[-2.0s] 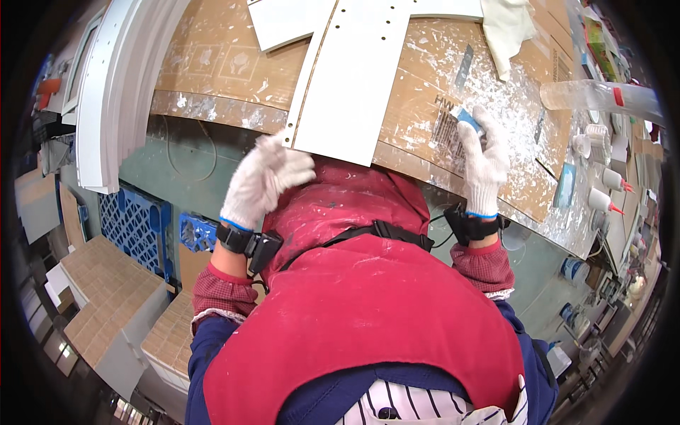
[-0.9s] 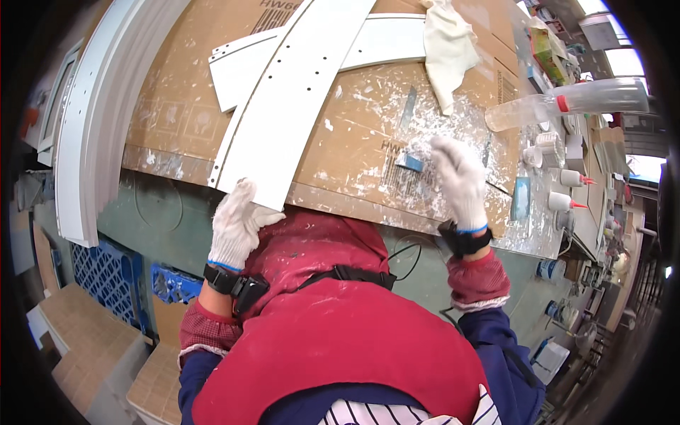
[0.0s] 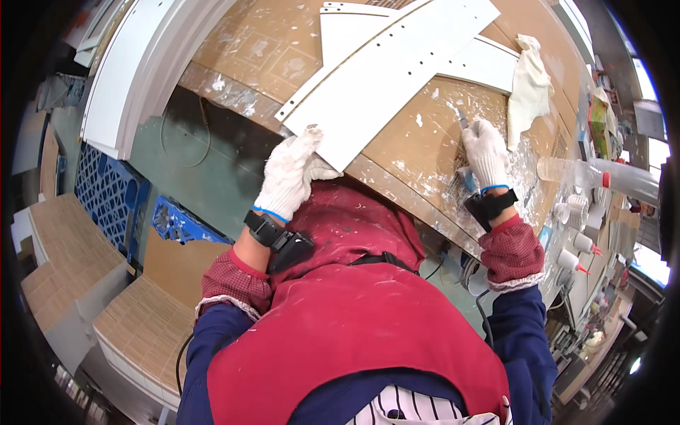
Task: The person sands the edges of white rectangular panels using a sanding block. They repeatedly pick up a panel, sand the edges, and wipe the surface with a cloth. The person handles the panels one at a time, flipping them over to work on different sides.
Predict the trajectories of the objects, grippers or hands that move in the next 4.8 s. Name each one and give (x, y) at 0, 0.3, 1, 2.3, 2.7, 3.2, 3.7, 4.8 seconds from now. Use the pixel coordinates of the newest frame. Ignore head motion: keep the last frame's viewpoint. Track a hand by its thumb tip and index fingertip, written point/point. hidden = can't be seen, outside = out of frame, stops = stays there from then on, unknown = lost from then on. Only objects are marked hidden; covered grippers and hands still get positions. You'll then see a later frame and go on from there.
white panel with groove and drilled holes: (388, 72) (393, 69) (393, 68) (391, 71) (386, 74) (389, 74) (392, 70) (361, 71)
thin metal scraper blade: (463, 121) (408, 138) (390, 167) (343, 148) (343, 180) (342, 178) (323, 214) (331, 104)
left hand: (312, 134)/(324, 129) (321, 129)/(332, 132) (320, 131)/(330, 128) (328, 129)/(340, 126) (328, 143)/(336, 133) (327, 139)/(339, 133) (326, 132)/(338, 130) (254, 199)/(261, 195)
right hand: (467, 129)/(473, 136) (418, 149)/(428, 147) (394, 172)/(404, 164) (367, 159)/(365, 152) (369, 189)/(355, 177) (364, 183)/(360, 174) (347, 219)/(349, 215) (339, 124)/(332, 116)

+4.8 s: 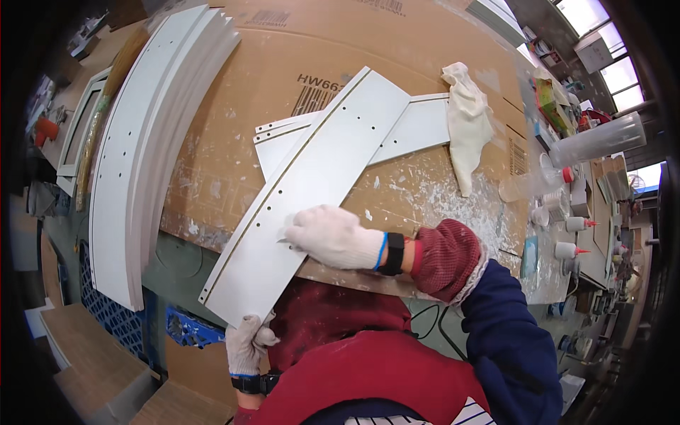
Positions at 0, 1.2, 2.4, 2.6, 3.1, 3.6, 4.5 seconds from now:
white panel with groove and drilled holes: (305, 186) (244, 160) (123, 139) (116, 142) stops
white panel with groove and drilled holes: (402, 132) (402, 132) (402, 132) (402, 132) (353, 142) (339, 208) (339, 208)
thin metal scraper blade: (285, 238) (436, 115) (479, 109) (480, 122) (463, 114) hidden hidden
left hand: (252, 317)/(257, 310) (174, 334)/(187, 307) (128, 287)/(144, 281) (117, 288)/(137, 281) (247, 185)/(237, 183) (235, 263)/(238, 254) (229, 276)/(232, 267)
right hand: (300, 243)/(293, 236) (444, 113)/(452, 110) (479, 102)/(481, 109) (479, 104)/(482, 109) (467, 110)/(469, 115) (332, 202)/(329, 191) (339, 186)/(330, 180)

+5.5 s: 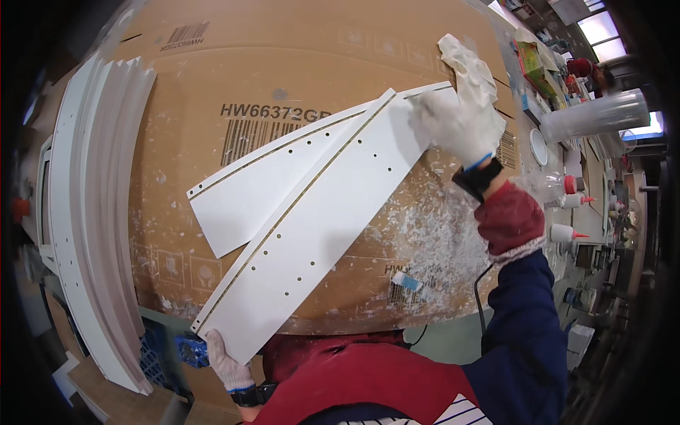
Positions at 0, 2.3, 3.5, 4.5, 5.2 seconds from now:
white panel with groove and drilled holes: (310, 218) (318, 203) (312, 208) (299, 236) (310, 238)
thin metal scraper blade: hidden hidden hidden (437, 254) (375, 153)
left hand: (218, 337)/(212, 326) (252, 321)/(255, 286) (284, 313)/(269, 290) (246, 332)/(227, 305) (261, 312)/(269, 304)
right hand: (420, 115)/(425, 113) (233, 266)/(231, 259) (228, 299)/(218, 291) (438, 240)/(431, 241) (378, 158)/(381, 149)

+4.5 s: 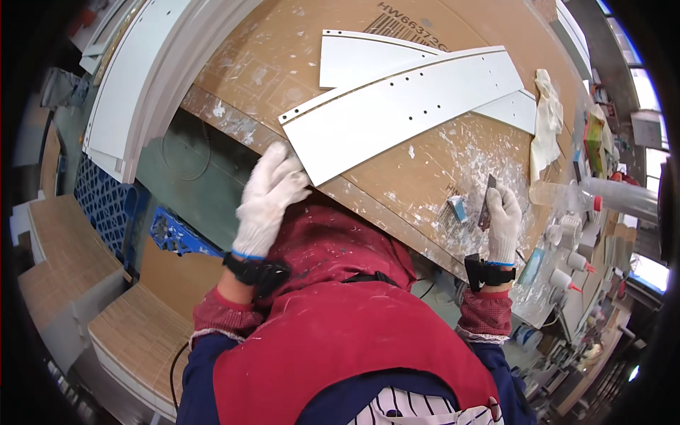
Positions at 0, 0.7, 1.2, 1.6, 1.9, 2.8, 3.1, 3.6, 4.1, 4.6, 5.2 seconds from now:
white panel with groove and drilled holes: (409, 106) (417, 113) (417, 110) (417, 111) (417, 113) (422, 107) (424, 105) (426, 103) stops
small blue sanding block: (457, 208) (457, 208) (457, 208) (457, 208) (457, 208) (457, 208) (457, 208) (456, 207) (506, 134) (523, 87) (469, 113)
thin metal scraper blade: (488, 200) (472, 101) (323, 194) (452, 108) (454, 105) (458, 97) (521, 115) (503, 154) stops
left hand: (295, 172)/(284, 145) (323, 161)/(325, 166) (325, 164)/(326, 173) (326, 165)/(328, 175) (322, 169)/(325, 175) (325, 166)/(326, 172) (318, 169)/(320, 172) (310, 168)/(312, 167) (317, 164)/(317, 171) (315, 170)/(317, 174) (320, 165)/(321, 171)
right hand: (493, 189)/(485, 189) (472, 106)/(476, 103) (350, 203)/(341, 194) (453, 115)/(455, 110) (354, 187)/(343, 173) (467, 104)/(465, 99) (521, 114)/(523, 118) (454, 210)/(466, 191) (500, 133)/(506, 122) (516, 85)/(522, 88) (466, 116)/(471, 115)

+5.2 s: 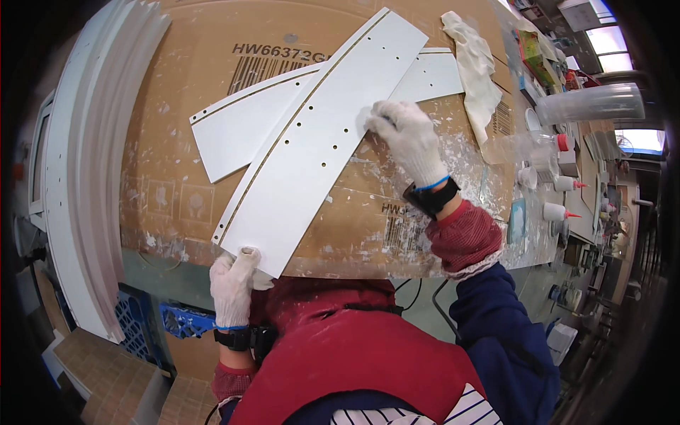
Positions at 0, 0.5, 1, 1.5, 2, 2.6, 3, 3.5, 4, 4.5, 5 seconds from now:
white panel with groove and drilled holes: (317, 138) (310, 144) (309, 154) (310, 143) (310, 151) (311, 149) (315, 149) (327, 128) (314, 131) (302, 135) (294, 146)
small blue sanding block: (372, 119) (261, 281) (374, 206) (277, 218) (303, 198) (334, 175) (353, 162) (384, 164) (348, 158) (330, 153) (330, 156)
left hand: (250, 250)/(256, 250) (250, 243)/(253, 247) (260, 257)/(266, 246) (273, 250)/(280, 244) (272, 251)/(282, 243) (273, 249)/(283, 242) (269, 275)/(258, 250) (286, 253)/(296, 216) (292, 260)/(294, 211) (286, 256)/(282, 208) (260, 225)/(256, 197)
right hand: (371, 122)/(378, 116) (274, 305)/(272, 292) (380, 187)/(377, 178) (275, 218)/(273, 199) (204, 237)/(198, 230) (194, 223)/(188, 214) (358, 147)/(353, 148) (391, 144)/(386, 152) (350, 138)/(347, 147) (333, 133)/(330, 140) (336, 134)/(328, 137)

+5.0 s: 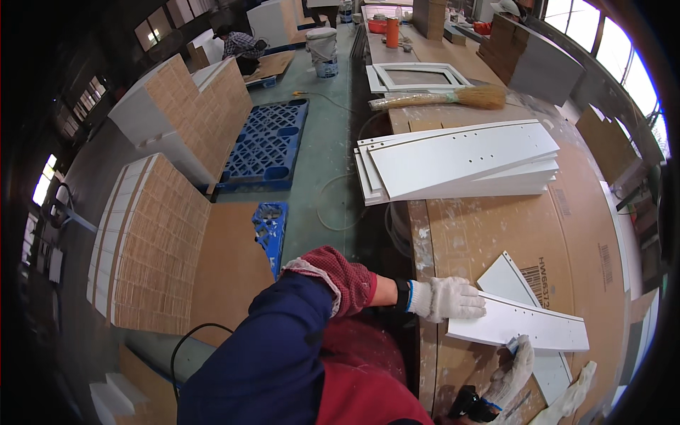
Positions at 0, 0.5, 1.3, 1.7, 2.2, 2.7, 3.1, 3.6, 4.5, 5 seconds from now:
white panel with groove and drilled holes: (517, 324) (490, 313) (469, 315) (463, 318) (461, 325) (469, 324) (474, 316) (476, 318) (472, 309) (462, 307)
small blue sanding block: (513, 345) (499, 368) (552, 344) (507, 373) (507, 373) (507, 373) (507, 373) (507, 373) (507, 373) hidden
cream wiping cloth: (568, 397) (568, 397) (568, 397) (568, 397) (568, 397) (584, 376) (572, 305) (557, 317) (528, 334) (474, 303)
left hand: (456, 319)/(480, 312) (404, 303)/(411, 300) (367, 294)/(368, 296) (359, 294)/(361, 293) (353, 287)/(355, 290) (362, 293)/(366, 292) (392, 292)/(397, 293) (395, 292)/(399, 297) (393, 264)/(422, 286) (396, 266)/(431, 286)
right hand: (528, 342)/(521, 339) (509, 371)/(512, 363) (553, 345)/(556, 341) (523, 352)/(538, 342) (550, 343)/(566, 334) (575, 381)/(586, 374) (558, 326)/(562, 319) (566, 301)/(573, 280) (541, 303)/(548, 296) (472, 296)/(475, 289)

